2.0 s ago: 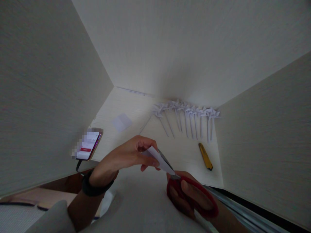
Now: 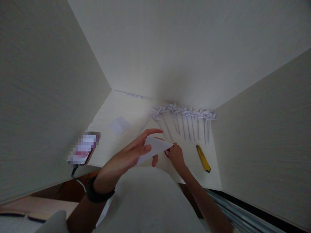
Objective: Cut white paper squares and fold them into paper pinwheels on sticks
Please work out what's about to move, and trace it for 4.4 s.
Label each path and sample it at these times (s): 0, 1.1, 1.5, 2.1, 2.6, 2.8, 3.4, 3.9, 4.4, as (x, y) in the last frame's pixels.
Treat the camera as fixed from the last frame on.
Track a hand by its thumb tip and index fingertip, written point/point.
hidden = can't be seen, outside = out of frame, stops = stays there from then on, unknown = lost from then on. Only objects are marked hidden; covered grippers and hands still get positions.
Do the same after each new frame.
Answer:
red-handled scissors: (167, 151) (174, 154) stops
white paper square with diagonal slits: (155, 148) (157, 149) (160, 144) (164, 142) (164, 147) (164, 151) (166, 152) (163, 146) (165, 145)
left hand: (156, 143)/(162, 133) (154, 141)/(163, 149) (165, 161)/(164, 138) (163, 156)/(163, 139) (155, 153)/(164, 139) (156, 154)/(165, 143) (163, 155)/(165, 148) (155, 147)/(155, 129) (154, 161)/(155, 131)
right hand: (165, 145)/(166, 142) (170, 140)/(167, 144) (169, 136)/(177, 142) (172, 135)/(181, 141) (171, 143)/(158, 141) (173, 145)/(169, 150) (172, 141)/(173, 142) (168, 140)/(169, 143) (173, 138)/(176, 138)

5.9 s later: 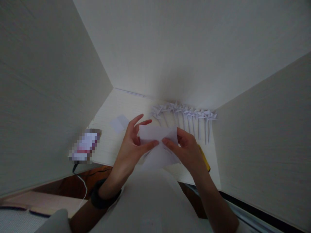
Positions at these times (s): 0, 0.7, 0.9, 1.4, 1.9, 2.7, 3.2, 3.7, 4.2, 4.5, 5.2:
white paper square with diagonal slits: (159, 143) (157, 143) (157, 144) (162, 145) (165, 150) (164, 152) (161, 148) (170, 149) (163, 151) (162, 153) (156, 139)
left hand: (159, 141)/(143, 115) (158, 141)/(145, 121) (160, 142)/(146, 121) (159, 142)/(160, 132) (165, 133)/(167, 140) (163, 138)/(164, 143) (156, 132)/(153, 136) (167, 141)/(167, 140) (170, 136)/(170, 139) (170, 137)/(170, 138) (156, 127)/(154, 136)
right hand: (162, 140)/(161, 137) (168, 134)/(171, 127) (169, 132)/(169, 133) (168, 134)/(165, 137) (171, 133)/(166, 136) (167, 134)/(169, 133) (178, 135)/(172, 138) (170, 139)/(166, 138) (173, 136)/(168, 137) (174, 138)/(168, 135) (174, 138)/(175, 129)

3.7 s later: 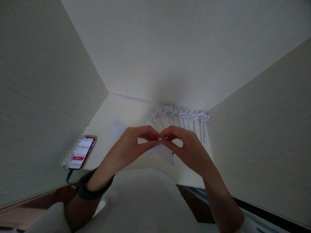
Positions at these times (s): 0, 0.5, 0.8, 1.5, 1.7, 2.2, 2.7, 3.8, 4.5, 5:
white paper square with diagonal slits: (163, 149) (155, 151) (154, 153) (149, 140) (148, 147) (153, 159) (158, 146) (162, 157) (160, 159) (161, 161)
left hand: (160, 142)/(160, 141) (162, 136)/(162, 139) (162, 137)/(161, 139) (148, 129)/(146, 137) (147, 132)/(149, 136) (149, 168)/(158, 154) (159, 149)/(158, 144) (162, 139)/(162, 144) (161, 136)/(161, 137) (161, 140)/(159, 142)
right hand: (163, 140)/(159, 139) (164, 137)/(160, 137) (165, 138)/(160, 136) (166, 138)/(167, 129) (172, 137)/(172, 140) (166, 154)/(165, 152) (156, 143)/(157, 141) (164, 135)/(164, 126) (163, 138)/(157, 136) (162, 138)/(161, 139)

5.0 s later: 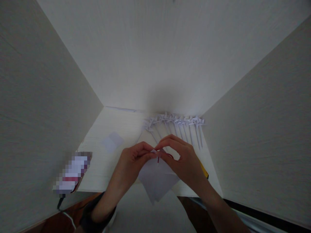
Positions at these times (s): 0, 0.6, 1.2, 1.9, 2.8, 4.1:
white paper square with diagonal slits: (157, 176) (159, 175) (158, 164) (154, 164) (158, 169) (138, 174)
left hand: (157, 154)/(155, 156) (159, 154)/(154, 146) (152, 153)/(150, 140) (159, 150)/(163, 154) (159, 154)/(159, 159) (143, 160)/(144, 164)
right hand: (157, 151)/(156, 152) (158, 152)/(161, 157) (171, 150)/(169, 152) (161, 150)/(155, 154) (157, 150)/(159, 154) (159, 160)/(160, 155)

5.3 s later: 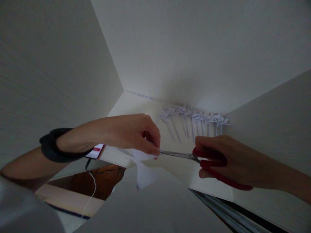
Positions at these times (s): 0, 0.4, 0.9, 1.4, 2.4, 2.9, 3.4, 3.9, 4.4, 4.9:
red-handled scissors: (202, 160) (203, 163) (204, 166) (203, 191) (204, 189) (205, 189) (204, 187) (209, 183) (203, 194) (202, 194)
white paper square with diagonal slits: (142, 163) (141, 166) (141, 169) (138, 156) (142, 144) (142, 143) (147, 137) (152, 130) (155, 134) (156, 135)
left hand: (157, 152)/(156, 158) (158, 154)/(156, 160) (160, 158)/(157, 165) (161, 141)/(159, 141) (160, 123)/(157, 128) (157, 124)/(154, 127) unknown
right hand: (194, 174)/(209, 164) (194, 177)/(209, 167) (196, 179)/(214, 170) (193, 210)/(203, 196) (192, 199)/(202, 200) (194, 197)/(204, 201) (189, 194)/(207, 195) (201, 191)/(200, 197) (187, 199)/(200, 201) (187, 202)/(201, 202)

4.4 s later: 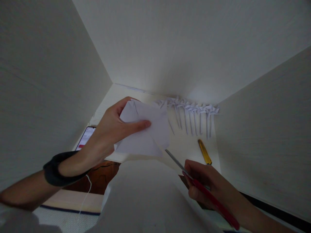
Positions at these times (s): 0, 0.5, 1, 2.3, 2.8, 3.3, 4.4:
red-handled scissors: (194, 182) (194, 182) (194, 181) (167, 169) (166, 169) (164, 169) (171, 157)
white paper square with diagonal slits: (145, 128) (146, 128) (145, 131) (150, 104) (149, 103) (145, 102) (144, 104)
left hand: (149, 126)/(144, 111) (153, 124)/(144, 113) (154, 127)/(146, 115) (152, 101)/(134, 93) (151, 101)/(135, 94) (148, 97)/(130, 94) (146, 99)/(129, 95)
right hand: (179, 190)/(192, 189) (179, 191)/(193, 189) (179, 191)/(193, 188) (155, 180)/(160, 176) (152, 177)/(157, 180) (149, 174)/(155, 182) (172, 159)/(171, 159)

